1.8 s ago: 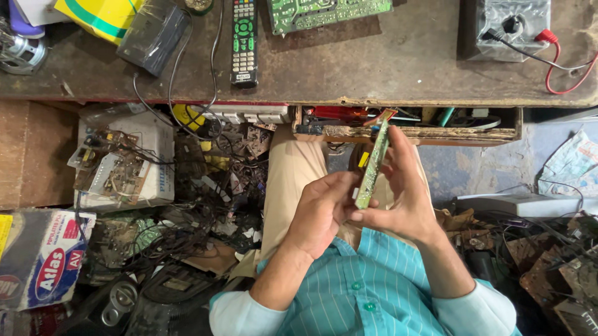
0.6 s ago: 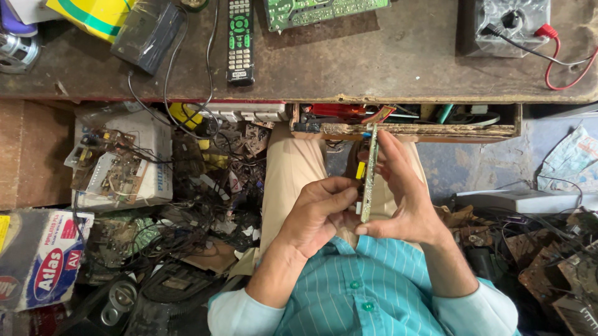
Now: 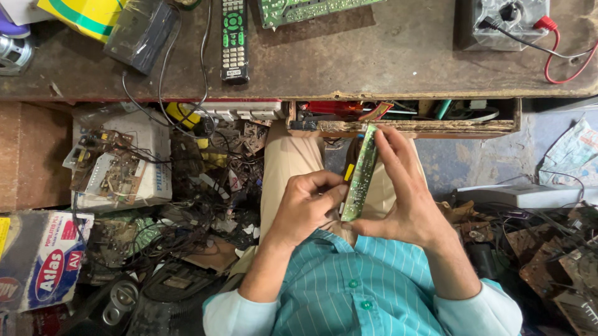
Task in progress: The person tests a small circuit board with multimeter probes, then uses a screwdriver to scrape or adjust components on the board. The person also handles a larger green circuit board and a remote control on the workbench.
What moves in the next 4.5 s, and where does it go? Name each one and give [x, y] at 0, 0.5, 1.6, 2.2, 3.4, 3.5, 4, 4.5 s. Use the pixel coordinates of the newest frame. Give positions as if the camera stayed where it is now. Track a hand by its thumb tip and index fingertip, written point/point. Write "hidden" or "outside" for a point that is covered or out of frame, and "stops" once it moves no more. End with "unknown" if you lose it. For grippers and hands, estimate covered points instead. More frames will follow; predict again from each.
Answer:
small narrow green circuit board: [359, 174] [358, 174] [372, 182] [340, 187] [384, 134] [391, 124] [412, 106] [393, 104]
yellow-handled soldering iron: hidden hidden hidden hidden hidden hidden [481, 204] [489, 167]
left hand: [345, 188]/[352, 188] [344, 187]/[341, 190] [355, 201]/[359, 194] [330, 202]/[338, 197] [368, 136]/[376, 141] [371, 128]/[380, 133] [392, 109]/[412, 111] [373, 104]/[389, 113]
right hand: [354, 223]/[379, 132] [351, 227]/[374, 132] [352, 233]/[398, 134] [332, 234]/[352, 141] [384, 143]/[381, 142] [388, 142]/[382, 142] [474, 212]/[450, 202] [480, 197]/[500, 179]

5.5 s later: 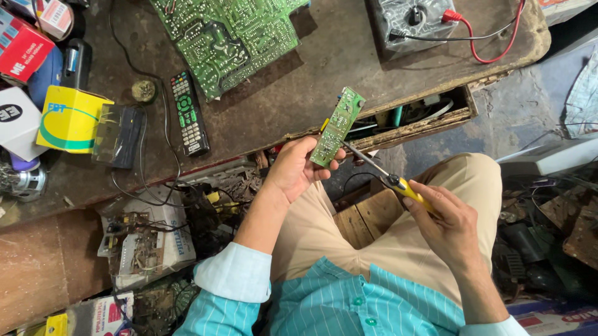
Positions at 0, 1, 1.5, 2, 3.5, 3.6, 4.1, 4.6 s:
small narrow green circuit board: [337, 127] [337, 122] [332, 114] [339, 116] [344, 106] stops
yellow-handled soldering iron: [396, 183] [399, 179] [389, 168] [383, 161] [380, 156] [379, 156] [378, 157] [383, 155]
left hand: [314, 138]/[335, 141] [314, 129]/[318, 134] [305, 112]/[312, 119] [311, 101]/[316, 108] [313, 94]/[320, 104] stops
right hand: [408, 200]/[413, 181] [409, 197]/[416, 180] [400, 186]/[404, 168] [394, 178]/[398, 161] [391, 173]/[393, 155] [391, 173]/[393, 156] [391, 173]/[390, 159] [395, 169]/[396, 152]

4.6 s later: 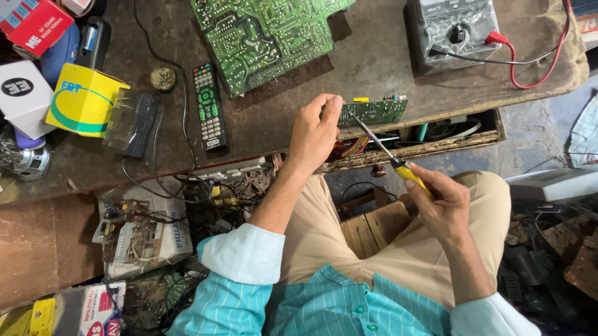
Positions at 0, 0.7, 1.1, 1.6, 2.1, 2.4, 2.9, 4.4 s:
yellow-handled soldering iron: [398, 165] [412, 160] [407, 160] [405, 162] [404, 162] [401, 163] [401, 163] [429, 171]
right hand: [409, 181]/[412, 165] [424, 178]/[429, 161] [418, 179]/[423, 161] [416, 180]/[421, 163] [418, 181]/[420, 166] [416, 181]/[413, 167] [414, 178]/[409, 165] [444, 190]/[437, 175]

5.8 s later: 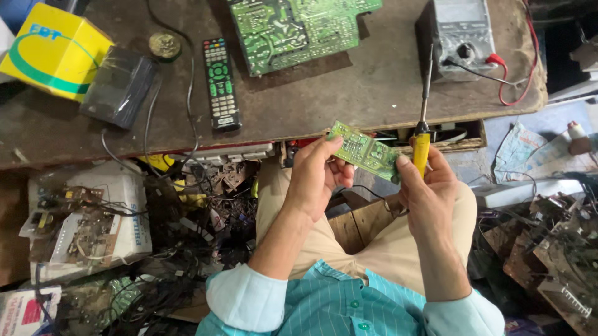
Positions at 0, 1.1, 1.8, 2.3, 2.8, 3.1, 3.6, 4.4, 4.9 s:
small narrow green circuit board: [365, 152] [200, 201] [243, 193] [395, 167] [387, 116] [394, 86] [376, 74] [369, 84] [371, 87]
yellow-handled soldering iron: [421, 131] [187, 59] [304, 127] [451, 177] [455, 179] [457, 172] [443, 158] [422, 141] [419, 135]
left hand: [337, 139]/[345, 149] [202, 220]/[197, 200] [253, 208]/[236, 190] [399, 184]/[381, 156] [386, 112]/[385, 108] [388, 98]/[387, 85] [378, 89]/[370, 69] [374, 96]/[361, 77] [376, 95]/[364, 80]
right hand: [406, 160]/[410, 144] [200, 66]/[198, 51] [322, 144]/[319, 126] [460, 205]/[460, 185] [469, 203]/[472, 183] [467, 196]/[473, 176] [455, 181]/[462, 163] [430, 166]/[440, 144] [427, 161]/[435, 141]

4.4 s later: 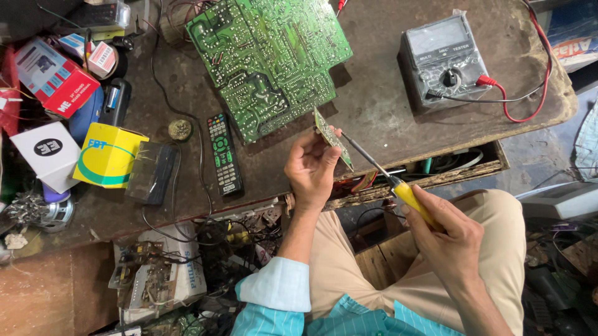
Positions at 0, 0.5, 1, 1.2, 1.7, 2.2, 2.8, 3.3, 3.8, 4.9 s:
yellow-handled soldering iron: [396, 184] [391, 179] [391, 181] [390, 181] [391, 182] [391, 181] [390, 178] [391, 175] [405, 172] [398, 178]
right hand: [409, 209]/[415, 186] [403, 205]/[408, 184] [401, 205]/[407, 185] [401, 206]/[405, 186] [401, 206]/[407, 186] [403, 206]/[407, 185] [401, 202]/[405, 185] [403, 199]/[407, 182] [417, 197]/[424, 179] [411, 202]/[415, 184]

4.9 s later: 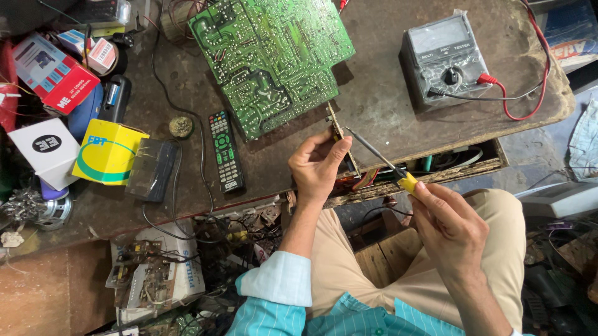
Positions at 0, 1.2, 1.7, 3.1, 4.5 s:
left hand: [345, 143]/[337, 132] [338, 135]/[342, 135] [343, 129]/[346, 134] [348, 140]/[338, 132] [351, 143]/[340, 133]

